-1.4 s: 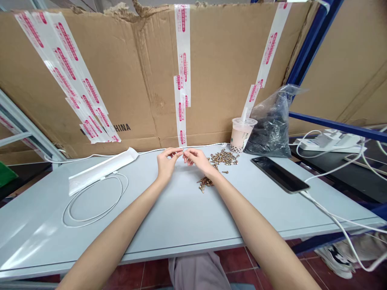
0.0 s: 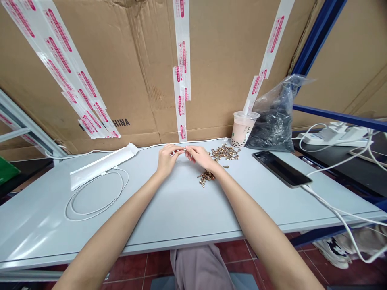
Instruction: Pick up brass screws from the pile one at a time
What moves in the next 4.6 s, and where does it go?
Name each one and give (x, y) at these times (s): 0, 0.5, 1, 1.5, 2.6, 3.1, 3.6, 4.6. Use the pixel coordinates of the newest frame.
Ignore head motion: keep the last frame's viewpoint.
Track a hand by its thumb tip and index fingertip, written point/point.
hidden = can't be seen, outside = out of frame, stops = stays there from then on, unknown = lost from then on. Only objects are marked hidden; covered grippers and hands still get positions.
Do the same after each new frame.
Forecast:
left hand: (185, 151)/(185, 150) (186, 151)/(186, 151) (188, 153)/(188, 152) (189, 154)/(189, 152) (188, 153)/(188, 152) (188, 153)/(188, 152) (187, 154)/(188, 153) (232, 197)/(233, 176)
right hand: (186, 147)/(188, 157) (186, 148)/(189, 158) (188, 147)/(194, 157) (188, 148)/(193, 159) (188, 148)/(191, 158) (187, 151)/(189, 158) (187, 151)/(190, 159) (203, 158)/(205, 157)

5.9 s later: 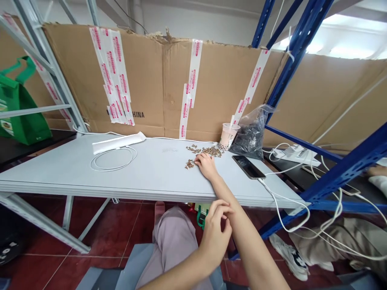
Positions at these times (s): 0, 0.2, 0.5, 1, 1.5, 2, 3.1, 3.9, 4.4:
brass screw: hidden hidden hidden hidden hidden hidden (189, 138) (185, 144) (180, 147)
left hand: (226, 222)/(237, 215) (224, 211)/(227, 195) (227, 224)/(238, 220) (230, 222)/(239, 218) (226, 205)/(228, 196) (231, 210)/(228, 198) (173, 145)/(174, 142) (175, 151)/(176, 153) (180, 144)/(179, 145)
right hand: (196, 161)/(196, 162) (197, 159)/(195, 159) (198, 158)/(197, 159) (199, 156)/(197, 155) (197, 157)/(196, 156) (197, 159)/(196, 158) (191, 140)/(191, 140) (187, 145)/(186, 145) (181, 147)/(181, 147)

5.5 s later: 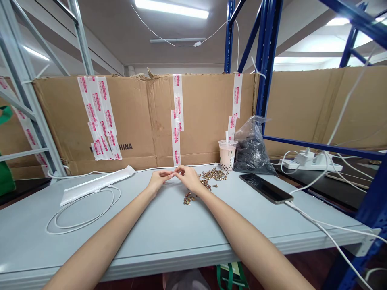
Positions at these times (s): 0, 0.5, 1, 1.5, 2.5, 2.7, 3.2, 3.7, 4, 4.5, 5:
right hand: (174, 174)/(174, 173) (175, 174)/(175, 174) (175, 173)/(175, 173) (176, 173)/(177, 175) (176, 171)/(176, 176) (176, 172)/(175, 175) (176, 173)/(177, 175) (176, 170)/(177, 177) (176, 170)/(178, 180) (176, 172)/(178, 179) (175, 171)/(177, 177)

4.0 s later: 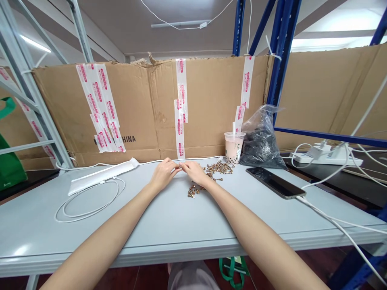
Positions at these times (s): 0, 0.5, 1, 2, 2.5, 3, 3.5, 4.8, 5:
left hand: (181, 170)/(180, 169) (181, 170)/(179, 169) (180, 166)/(179, 167) (180, 166)/(181, 164) (182, 165)/(182, 163) (180, 163)/(180, 162) stops
right hand: (180, 163)/(181, 173) (180, 165)/(182, 172) (179, 164)/(181, 169) (181, 160)/(184, 170) (181, 159)/(186, 168) (180, 160)/(185, 167) (180, 160)/(182, 166) (180, 156)/(184, 165) (181, 155)/(186, 166)

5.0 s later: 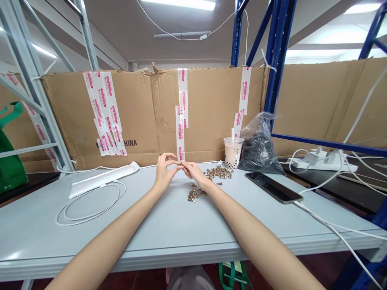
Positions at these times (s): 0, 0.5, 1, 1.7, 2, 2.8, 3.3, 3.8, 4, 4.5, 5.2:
brass screw: hidden hidden hidden hidden (190, 175) (187, 177) (183, 167) stops
left hand: (182, 165)/(182, 163) (182, 165)/(181, 164) (183, 166)/(182, 165) (173, 175)/(174, 172) (177, 179)/(178, 178) (178, 171)/(178, 172) (181, 167)/(183, 169) (179, 166)/(181, 167) stops
right hand: (182, 159)/(187, 170) (182, 160)/(186, 171) (181, 160)/(185, 170) (195, 176)/(197, 175) (191, 177)/(193, 175) (189, 176)/(187, 176) (185, 164)/(184, 164) (183, 166)/(183, 165) stops

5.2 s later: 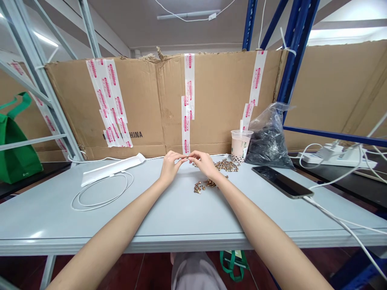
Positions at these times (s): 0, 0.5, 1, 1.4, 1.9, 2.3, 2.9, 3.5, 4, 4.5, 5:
right hand: (190, 158)/(188, 160) (189, 160)/(188, 162) (188, 159)/(189, 163) (188, 158)/(189, 162) (188, 159)/(190, 164) (189, 157)/(193, 167) (188, 158)/(192, 166) stops

